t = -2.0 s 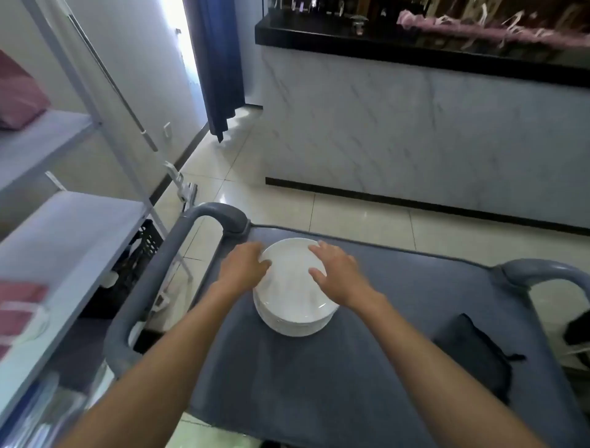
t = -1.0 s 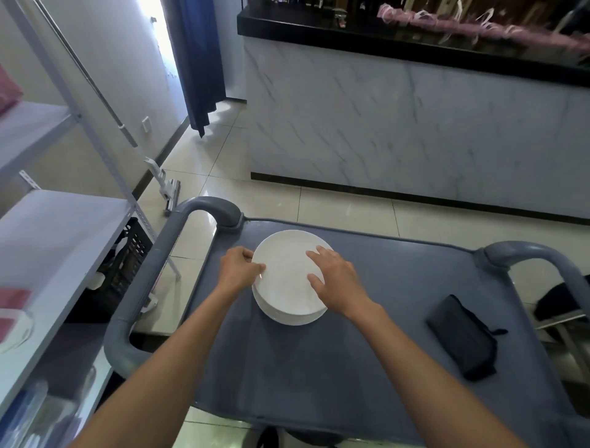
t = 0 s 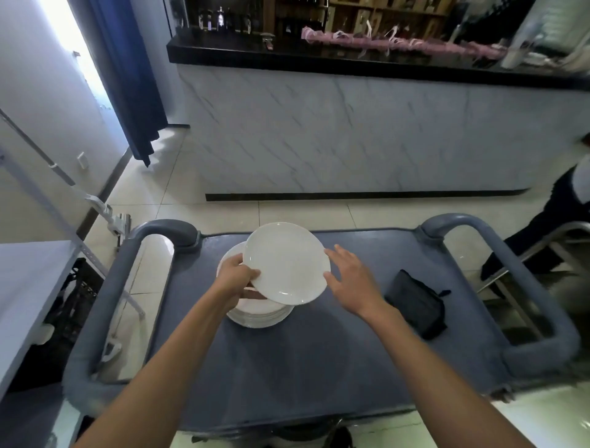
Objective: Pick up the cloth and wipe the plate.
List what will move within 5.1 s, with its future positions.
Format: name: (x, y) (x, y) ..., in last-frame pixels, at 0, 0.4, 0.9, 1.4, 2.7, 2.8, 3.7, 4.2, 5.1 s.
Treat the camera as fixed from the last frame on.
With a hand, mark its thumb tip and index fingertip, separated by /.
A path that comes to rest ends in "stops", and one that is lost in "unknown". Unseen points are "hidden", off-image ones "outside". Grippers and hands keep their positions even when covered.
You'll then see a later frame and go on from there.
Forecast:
white round plate: (287, 263) (345, 260) (371, 266) (372, 271) (391, 272) (394, 275) (380, 259) (393, 258) (386, 258)
dark gray cloth: (417, 304) (417, 304) (422, 294) (417, 294) (376, 257) (375, 251) (400, 255) (382, 249) (397, 231)
left hand: (257, 275)/(260, 259) (314, 268)/(318, 253) (345, 275)/(344, 263) (349, 283)/(347, 271) (366, 286)/(368, 270) (367, 287)/(369, 274) (361, 276)/(360, 257) (368, 277)/(371, 260) (362, 276)/(365, 257)
right hand: (326, 271)/(327, 247) (400, 285)/(404, 267) (406, 308)/(412, 283) (408, 311)/(408, 289) (371, 269)/(366, 252) (369, 263)/(364, 245) (395, 265)/(397, 245) (377, 263)/(370, 242) (390, 239)/(392, 217)

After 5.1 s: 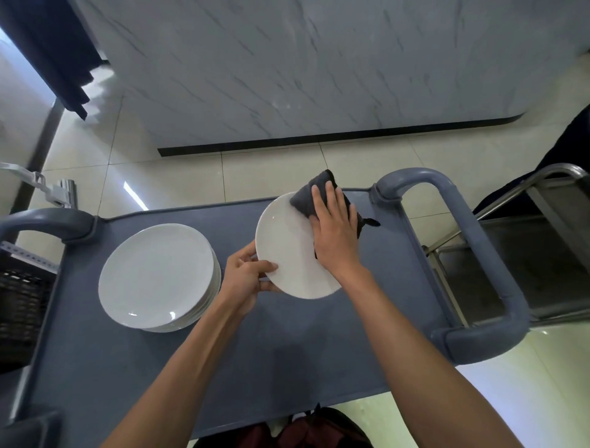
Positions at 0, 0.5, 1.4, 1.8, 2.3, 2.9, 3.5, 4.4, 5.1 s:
white round plate: (304, 245) (296, 226) (287, 225) (305, 244) (295, 241) (306, 248) (287, 234) (277, 219) (286, 237)
dark gray cloth: (324, 204) (317, 240) (325, 219) (312, 201) (286, 230) (290, 203) (318, 213) (308, 232) (330, 219)
left hand: (275, 270)/(280, 244) (272, 258)/(272, 229) (264, 259)/(263, 229) (274, 268)/(281, 241) (266, 267)/(272, 235) (270, 268)/(279, 241) (262, 262)/(263, 231) (254, 260)/(253, 227) (254, 267)/(261, 236)
right hand: (316, 215)/(318, 186) (309, 255)/(314, 226) (317, 232)/(328, 208) (302, 217)/(304, 186) (280, 252)/(271, 223) (282, 223)/(276, 191) (309, 227)/(312, 197) (300, 246)/(310, 219) (328, 221)/(342, 187)

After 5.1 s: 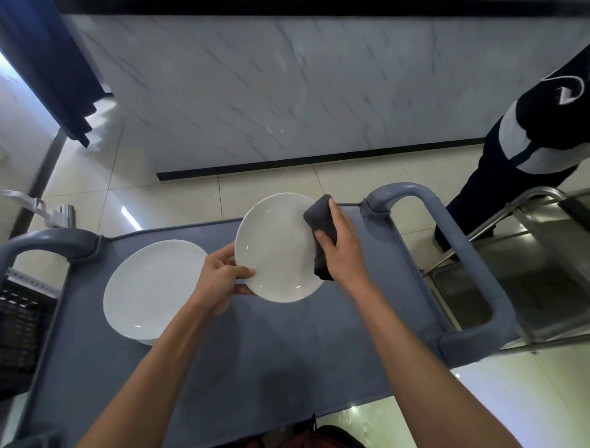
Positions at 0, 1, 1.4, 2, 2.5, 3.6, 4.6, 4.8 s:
white round plate: (282, 248) (276, 256) (279, 248) (287, 250) (276, 245) (281, 226) (291, 231) (290, 237)
dark gray cloth: (322, 229) (306, 236) (311, 242) (316, 258) (314, 270) (294, 238) (322, 205) (307, 197)
left hand: (252, 276)/(259, 247) (246, 252)/(278, 232) (255, 245)/(273, 237) (269, 243)/(274, 253) (259, 252)/(261, 245) (264, 241)/(266, 228) (269, 248)/(274, 230) (271, 254)/(278, 236)
right hand: (320, 231)/(332, 200) (309, 240)/(306, 210) (323, 245)/(315, 223) (326, 255)/(323, 240) (319, 276)/(315, 247) (292, 250)/(298, 226) (325, 206)/(330, 184) (311, 203)/(312, 181)

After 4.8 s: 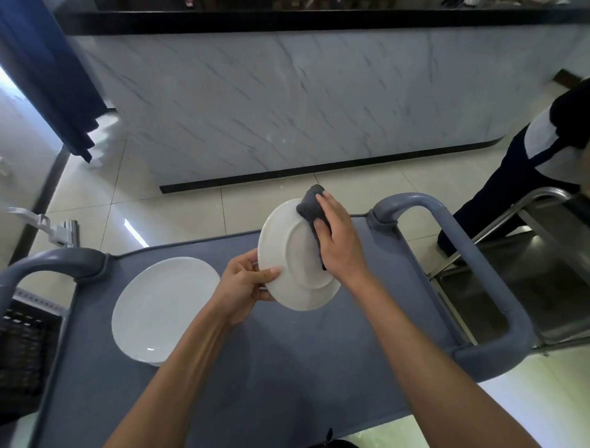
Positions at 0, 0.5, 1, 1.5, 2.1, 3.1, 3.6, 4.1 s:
white round plate: (300, 254) (300, 261) (299, 261) (290, 248) (284, 238) (288, 235) (299, 252) (304, 268)
dark gray cloth: (314, 212) (289, 231) (303, 214) (314, 230) (299, 252) (330, 236) (332, 218) (302, 217)
left hand: (281, 273)/(287, 254) (282, 274)/(286, 260) (282, 276)/(286, 256) (278, 269)/(276, 243) (269, 255)/(269, 237) (266, 254)/(267, 235) (273, 269)/(278, 248) (285, 280)/(291, 260)
right hand: (319, 219)/(320, 196) (285, 250)/(276, 222) (307, 223)/(306, 200) (315, 243)/(315, 219) (300, 266)/(295, 245) (329, 247)/(335, 223) (336, 225)/(336, 204) (302, 231)/(294, 210)

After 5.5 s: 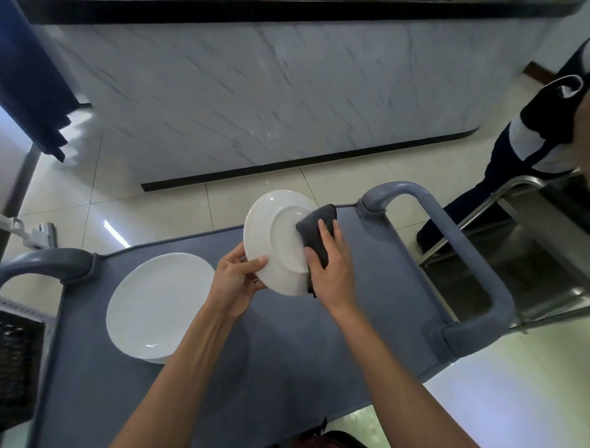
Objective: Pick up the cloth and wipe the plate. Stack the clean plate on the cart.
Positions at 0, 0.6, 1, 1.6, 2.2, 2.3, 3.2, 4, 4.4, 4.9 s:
white round plate: (286, 243) (292, 251) (311, 246) (336, 264) (333, 270) (338, 275) stops
dark gray cloth: (317, 233) (333, 269) (361, 275) (406, 278) (394, 284) (393, 284) (361, 282) (202, 274) (159, 286) (151, 299)
left hand: (269, 261)/(270, 238) (274, 263)/(277, 244) (289, 267)/(301, 265) (325, 293)/(348, 273) (330, 309)/(346, 290) (331, 310)/(346, 291) (313, 304)/(310, 314) (129, 314)/(122, 300) (122, 313)/(107, 313) (123, 318)/(110, 317)
right hand: (309, 249)/(323, 220) (333, 273)/(340, 251) (361, 279)/(370, 256) (408, 284)/(414, 261) (398, 291)/(399, 269) (397, 291)/(397, 269) (366, 289)/(364, 266) (211, 283)/(201, 257) (170, 296)/(157, 274) (161, 313)/(150, 292)

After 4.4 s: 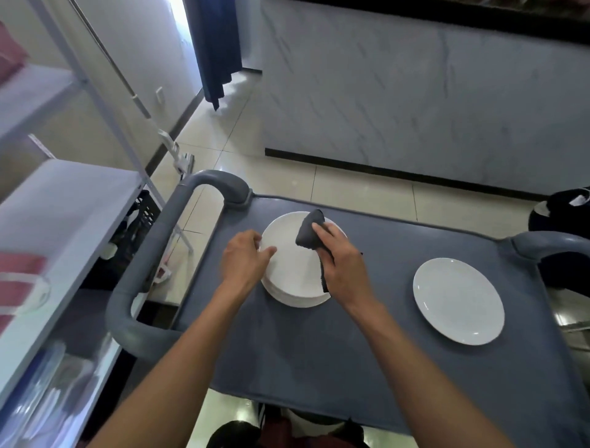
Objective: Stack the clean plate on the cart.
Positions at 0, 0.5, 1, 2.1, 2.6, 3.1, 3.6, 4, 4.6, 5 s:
dark gray cloth: (314, 236) (299, 245) (304, 251) (347, 252) (443, 248) (524, 276) (518, 302) (497, 300) (509, 299) (527, 274)
white round plate: (301, 254) (305, 254) (305, 253) (358, 265) (431, 288) (487, 290) (509, 282) (498, 278) (483, 278) (489, 285)
left hand: (274, 246)/(260, 240) (271, 250)/(260, 245) (267, 249)/(267, 248) (322, 289)/(333, 244) (389, 304)/(410, 262) (449, 309)/(464, 268) (475, 314)/(487, 273) (471, 316)/(478, 277) (453, 312)/(456, 272) (454, 314)/(468, 278)
right hand: (320, 249)/(316, 226) (304, 260)/(299, 239) (301, 270)/(298, 248) (340, 273)/(332, 249) (425, 262)/(425, 235) (503, 289)/(509, 261) (490, 319)/(509, 282) (483, 307)/(492, 277) (503, 314)/(504, 284) (517, 289)/(524, 259)

